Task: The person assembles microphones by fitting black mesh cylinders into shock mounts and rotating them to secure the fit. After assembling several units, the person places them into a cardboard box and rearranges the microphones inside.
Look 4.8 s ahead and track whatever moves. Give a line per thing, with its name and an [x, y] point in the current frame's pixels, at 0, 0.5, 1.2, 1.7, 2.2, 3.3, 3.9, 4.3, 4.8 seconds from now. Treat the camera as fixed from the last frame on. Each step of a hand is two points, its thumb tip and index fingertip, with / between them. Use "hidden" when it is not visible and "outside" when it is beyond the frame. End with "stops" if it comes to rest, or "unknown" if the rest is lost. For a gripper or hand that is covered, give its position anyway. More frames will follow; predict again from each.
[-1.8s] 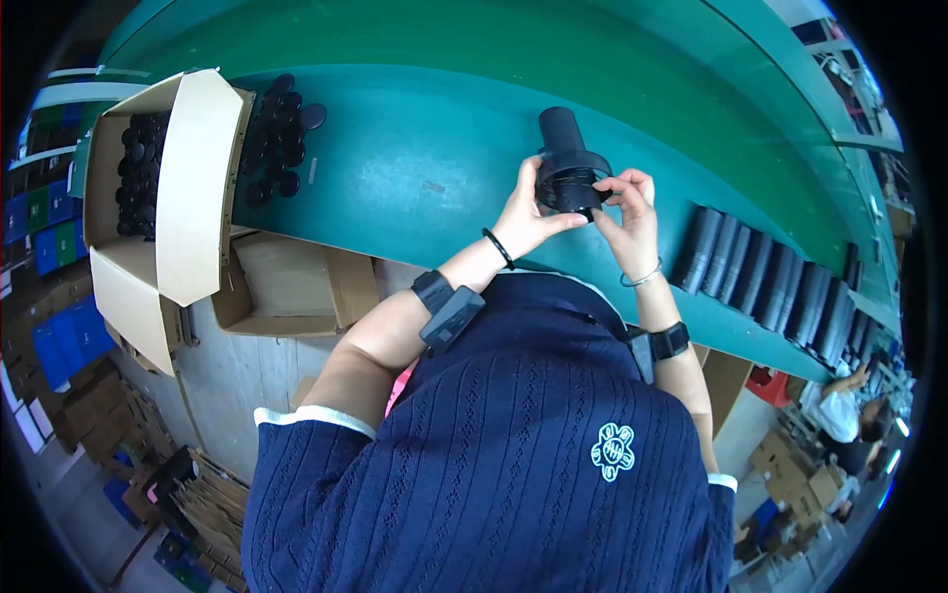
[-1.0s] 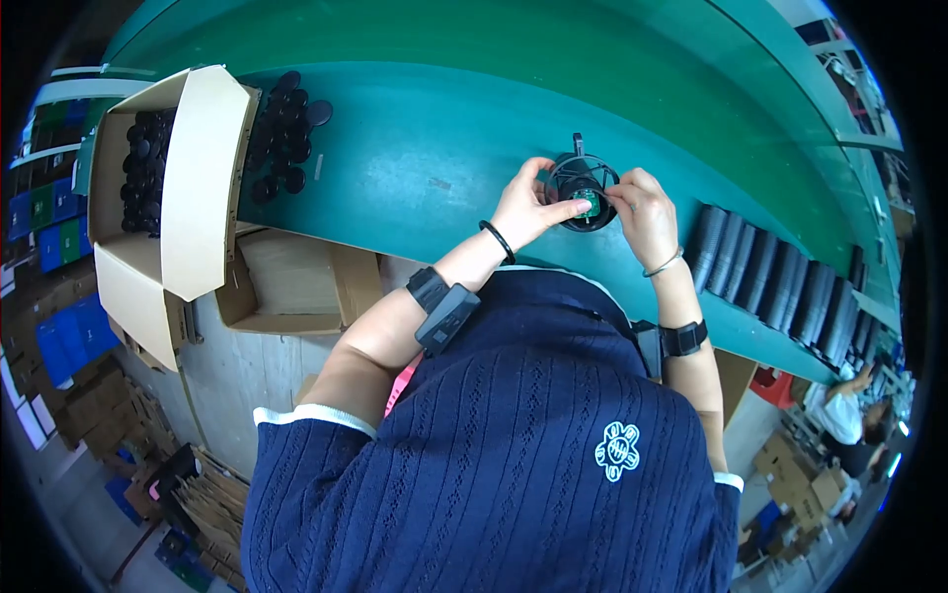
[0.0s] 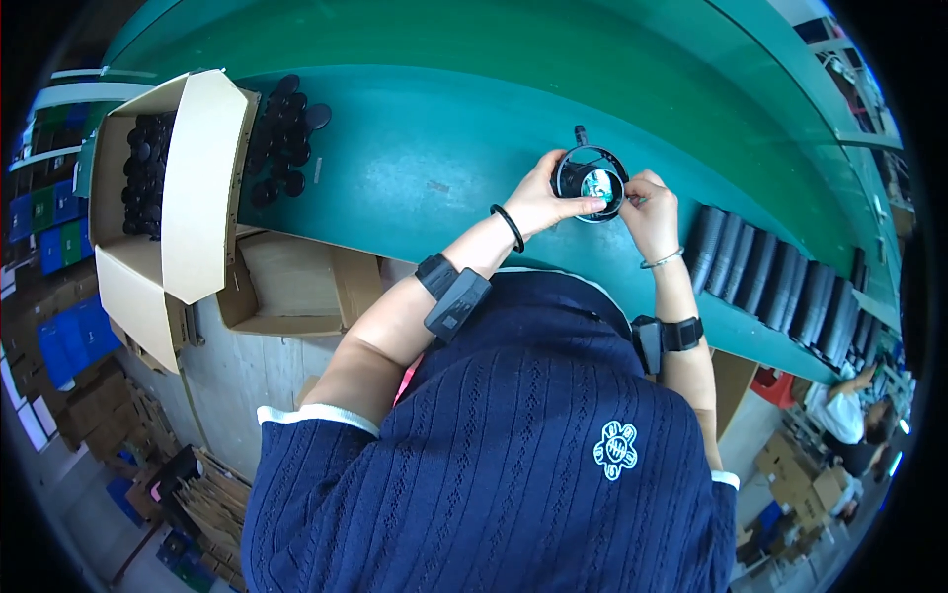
black microphone with shock mount: [588, 181] [591, 191] [594, 193] [591, 188] [611, 178] [603, 159] [630, 164] [595, 155] [592, 174]
left hand: [601, 207]/[573, 154] [596, 224]/[572, 161] [599, 243]/[584, 154] [591, 221]/[571, 155] [585, 156]/[593, 158] [576, 128]/[587, 142] [597, 210]/[608, 201] [593, 195]/[591, 167] [579, 179]/[571, 175]
right hand: [620, 203]/[622, 197] [617, 205]/[620, 205] [608, 226]/[623, 223] [615, 205]/[624, 191] [612, 192]/[622, 159] [609, 163]/[617, 140] [627, 212]/[636, 171] [609, 208]/[630, 171] [597, 220]/[609, 178]

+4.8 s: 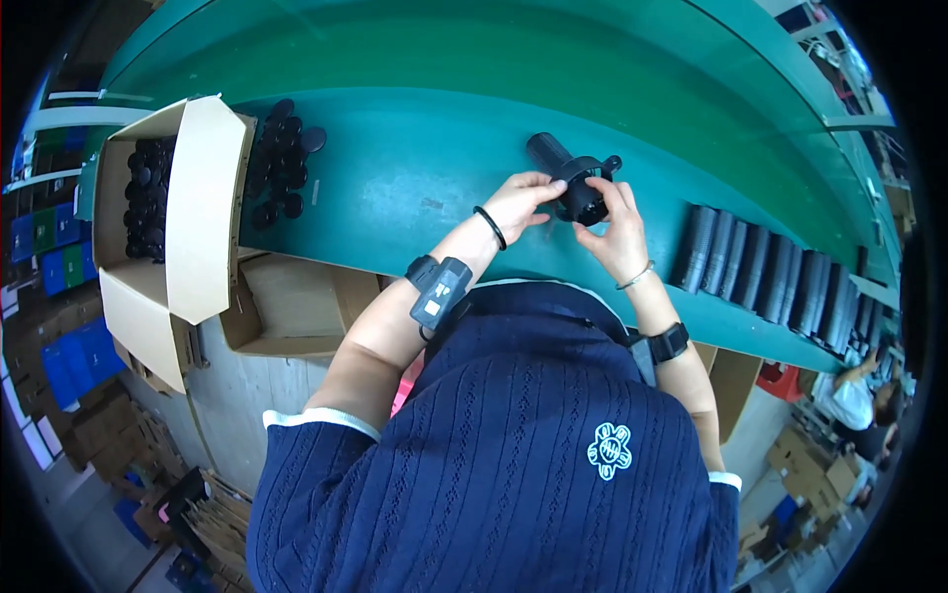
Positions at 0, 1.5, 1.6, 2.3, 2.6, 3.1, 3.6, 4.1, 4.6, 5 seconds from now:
black microphone with shock mount: [575, 181] [575, 176] [576, 171] [552, 162] [554, 162] [565, 171] [562, 163] [574, 185] [543, 177] [576, 185]
left hand: [563, 187]/[556, 184] [562, 173]/[560, 174] [560, 171]/[559, 173] [521, 139]/[562, 148] [514, 143]/[563, 147] [519, 149]/[571, 161] [535, 166]/[558, 151] [575, 226]/[576, 174] [522, 167]/[551, 164] [534, 167]/[554, 180]
right hand: [582, 225]/[591, 183] [586, 180]/[598, 162] [587, 173]/[596, 158] [589, 208]/[603, 188] [599, 199]/[604, 195] [586, 186]/[592, 156] [619, 189]/[606, 176] [630, 207]/[613, 175] [587, 235]/[601, 183] [588, 226]/[610, 191]

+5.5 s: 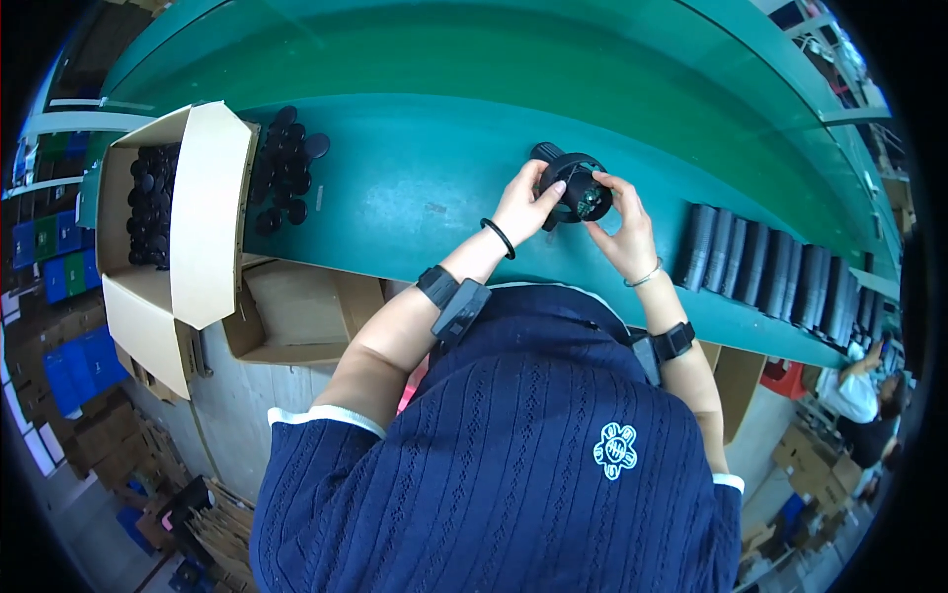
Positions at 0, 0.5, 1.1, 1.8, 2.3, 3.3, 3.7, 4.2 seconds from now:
left hand: [560, 189]/[552, 171] [556, 167]/[550, 167] [575, 193]/[567, 176] [572, 210]/[564, 156] [584, 224]/[558, 175] [562, 218]/[570, 184] [566, 229]/[571, 187] [579, 231]/[583, 196]
right hand: [592, 221]/[603, 180] [589, 208]/[595, 169] [597, 191]/[603, 168] [583, 186]/[587, 182] [601, 188]/[599, 181] [606, 199]/[608, 194] [606, 212]/[605, 208] [606, 212]/[613, 210]

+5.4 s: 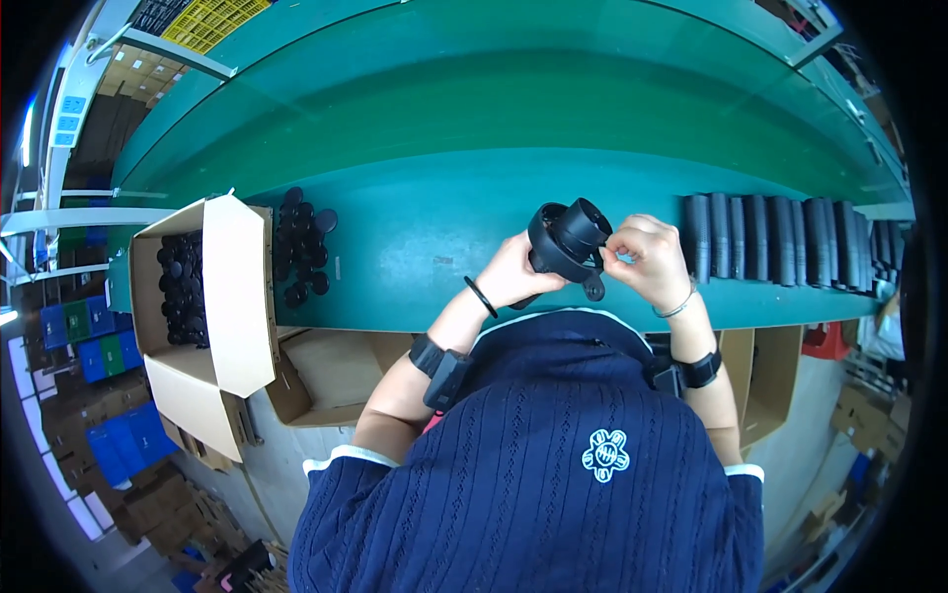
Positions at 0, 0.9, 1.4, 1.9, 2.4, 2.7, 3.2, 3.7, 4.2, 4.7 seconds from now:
black microphone with shock mount: [561, 245] [562, 247] [555, 248] [549, 246] [557, 257] [562, 261] [567, 258] [564, 264] [570, 254] [567, 253]
left hand: [567, 283]/[569, 242] [555, 280]/[552, 229] [557, 278]/[553, 224] [546, 273]/[536, 230] [552, 283]/[543, 239] [552, 286]/[551, 238] [554, 284]/[545, 239] [556, 289]/[549, 243] [563, 278]/[551, 231] [559, 278]/[549, 232]
right hand: [612, 251]/[619, 251] [579, 261]/[591, 192] [574, 265]/[572, 222] [581, 249]/[569, 223] [581, 249]/[580, 244] [593, 263]/[595, 258] [601, 262]/[600, 254] [603, 267]/[602, 259] [610, 262]/[610, 254] [609, 275]/[605, 267]

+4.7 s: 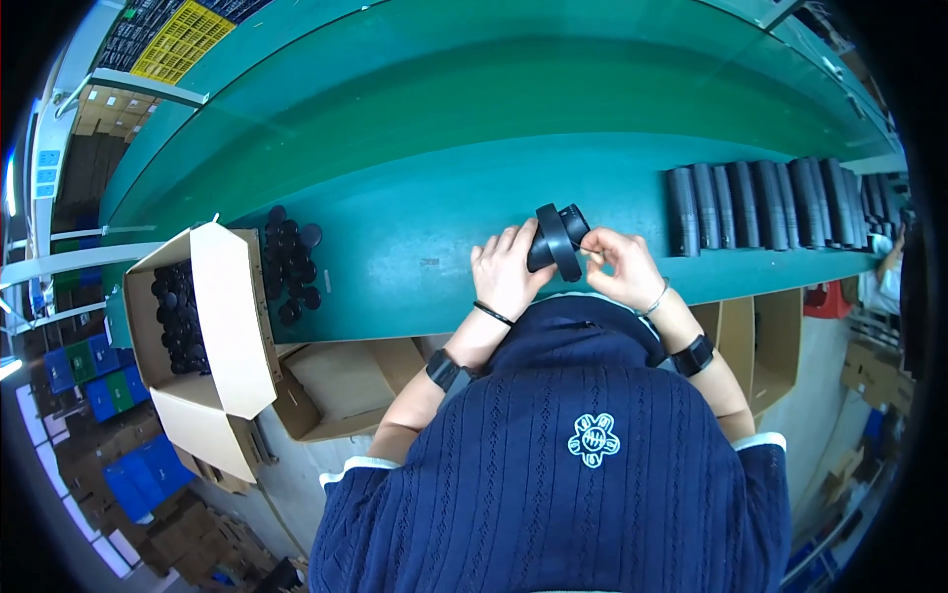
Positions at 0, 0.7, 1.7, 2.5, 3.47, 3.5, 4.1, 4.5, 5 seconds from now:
black microphone with shock mount: [552, 242] [564, 262] [541, 222] [539, 226] [517, 187] [516, 180] [564, 176] [561, 213] [552, 203]
left hand: [547, 268]/[531, 222] [555, 296]/[568, 242] [510, 207]/[524, 191] [512, 215]/[524, 198] [534, 221]/[519, 200] [535, 223]/[520, 203] [568, 244]/[576, 234] [578, 265]/[582, 268] [577, 259]/[578, 263]
right hand: [597, 260]/[591, 252] [590, 230]/[589, 226] [569, 213]/[565, 184] [560, 213]/[557, 187] [562, 226]/[553, 193] [564, 227]/[554, 193] [599, 227]/[601, 214] [595, 239]/[598, 224] [597, 239]/[600, 228]

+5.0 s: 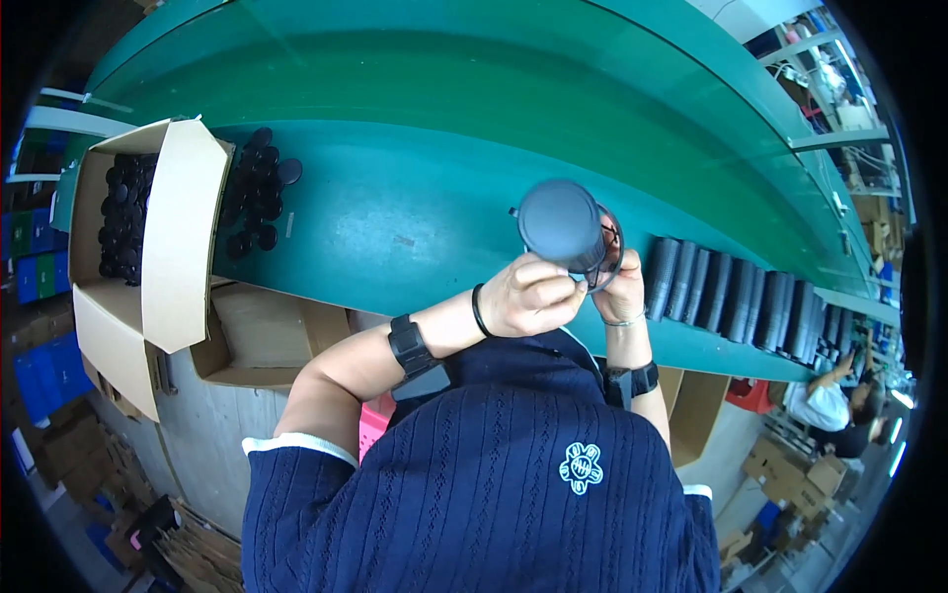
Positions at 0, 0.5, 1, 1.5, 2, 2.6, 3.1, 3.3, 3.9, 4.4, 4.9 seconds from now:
black microphone with shock mount: [567, 233] [541, 236] [538, 243] [551, 251] [536, 233] [513, 247] [514, 239] [506, 237] [511, 242] [502, 236] [514, 228]
left hand: [573, 294]/[576, 299] [528, 212]/[533, 212] [530, 213]/[533, 215] [545, 226]/[551, 223] [514, 208]/[523, 208] [494, 244]/[502, 230] [501, 232]/[498, 225] [482, 221]/[485, 217] [506, 239]/[505, 234] [484, 229]/[498, 225] [483, 220]/[515, 220]
right hand: [594, 281]/[601, 271] [549, 232]/[557, 212] [549, 230]/[548, 215] [553, 242]/[557, 228] [574, 229]/[575, 218] [535, 262]/[532, 236] [529, 238]/[532, 217] [540, 240]/[539, 211] [529, 247]/[523, 223] [538, 243]/[523, 204] [538, 258]/[542, 224]

